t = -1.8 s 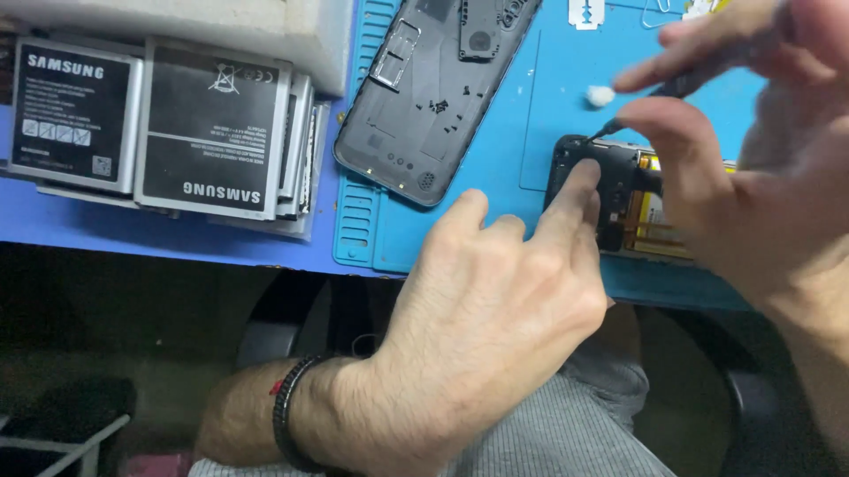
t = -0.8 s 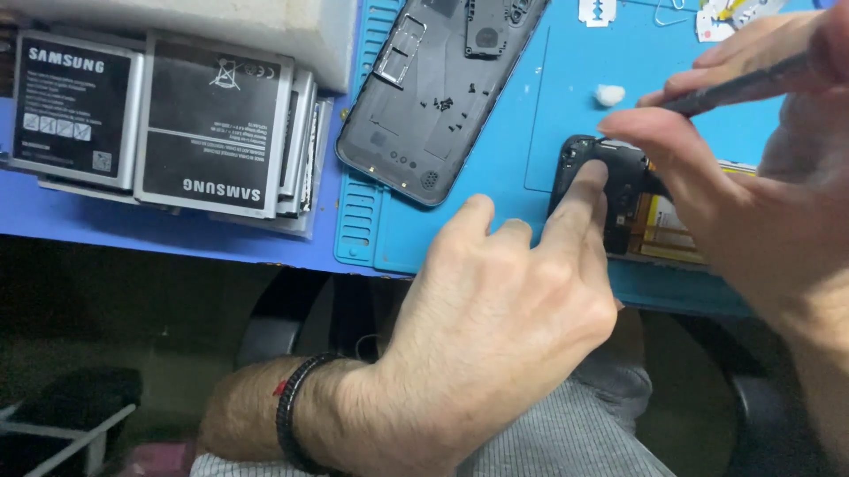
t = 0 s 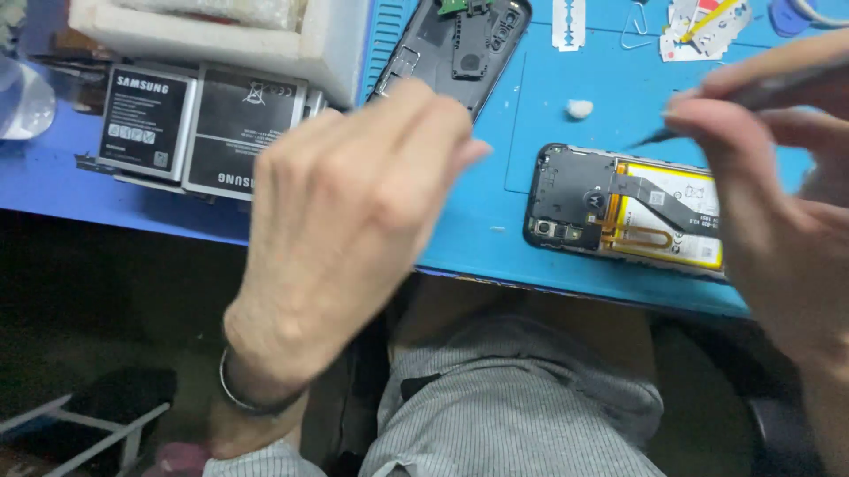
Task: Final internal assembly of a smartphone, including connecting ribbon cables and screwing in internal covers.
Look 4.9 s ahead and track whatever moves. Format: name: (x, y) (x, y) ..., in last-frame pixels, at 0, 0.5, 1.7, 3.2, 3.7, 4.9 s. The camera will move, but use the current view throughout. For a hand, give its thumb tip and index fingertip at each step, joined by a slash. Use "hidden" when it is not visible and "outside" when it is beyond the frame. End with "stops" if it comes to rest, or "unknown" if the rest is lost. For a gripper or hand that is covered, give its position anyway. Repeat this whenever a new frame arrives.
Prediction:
black precision screwdriver: (756, 98) (766, 202) (834, 183) (735, 259) (722, 250) (713, 262)
left hand: (483, 140)/(451, 154) (417, 92)/(448, 100) (693, 167)/(689, 198) (605, 217)/(606, 240) (600, 217)/(597, 239) (580, 280)/(572, 263)
right hand: (684, 114)/(693, 124) (810, 184)/(758, 195) outside (714, 245)/(724, 229) (636, 192)/(644, 177) (715, 260)/(715, 245)

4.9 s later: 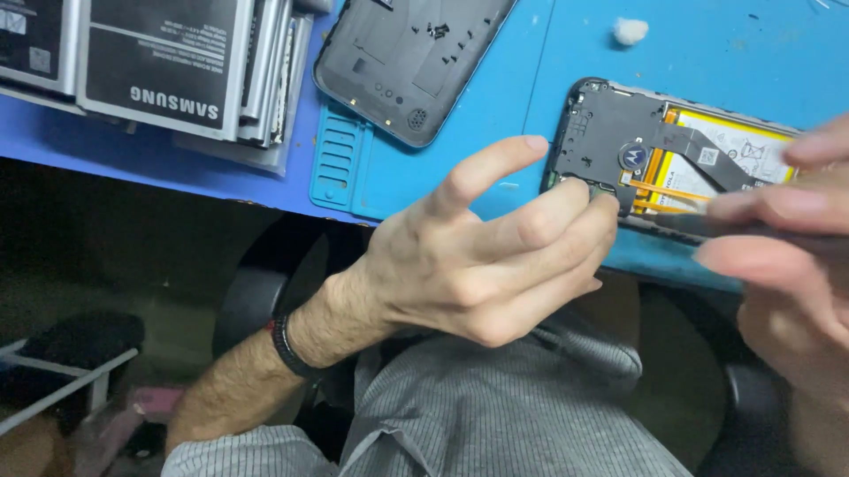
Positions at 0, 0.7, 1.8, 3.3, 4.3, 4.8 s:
black precision screwdriver: (749, 235) (767, 224) outside outside (743, 221) (725, 215)
left hand: (608, 254)/(596, 230) (617, 259)/(619, 244) (540, 55)/(527, 103) (692, 162)/(679, 153) (576, 163)/(561, 204) (571, 160)/(556, 198)
right hand: (754, 232)/(753, 215) (724, 199)/(693, 193) outside outside/(835, 153) (683, 217)/(703, 193) (727, 210)/(711, 196)

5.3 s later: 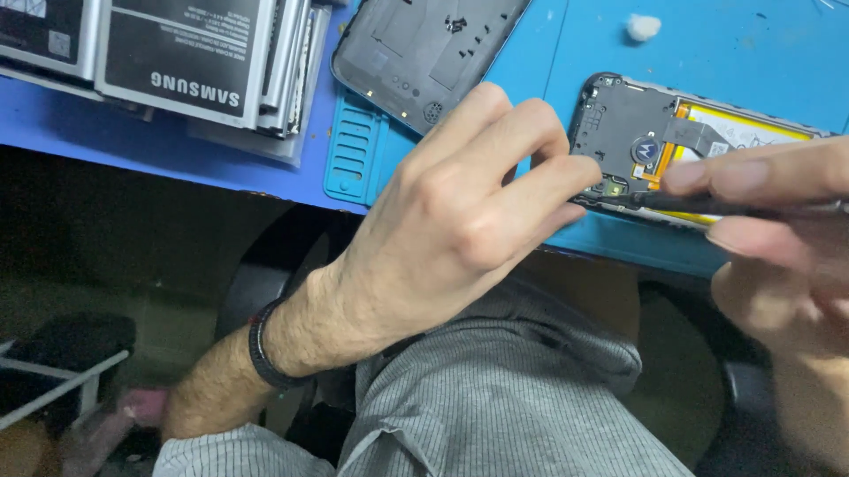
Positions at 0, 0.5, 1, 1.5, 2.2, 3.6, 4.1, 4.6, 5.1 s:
black precision screwdriver: (730, 205) (724, 199) (732, 187) (760, 204) (757, 192) (723, 164) (717, 166) (696, 148) (706, 152)
left hand: (571, 180)/(564, 184) outside (370, 15)/(421, 87) (389, 23)/(434, 106) (567, 82)/(534, 102) (575, 142)/(563, 168) (519, 182)/(563, 163) (494, 157)/(536, 149) outside
right hand: (753, 216)/(724, 161) (765, 202)/(700, 157) (767, 191)/(716, 155) (725, 203)/(744, 165) (751, 203)/outside (780, 146)/(764, 122) (754, 136)/(731, 130) (753, 179)/(677, 101) (664, 170)/(686, 98)

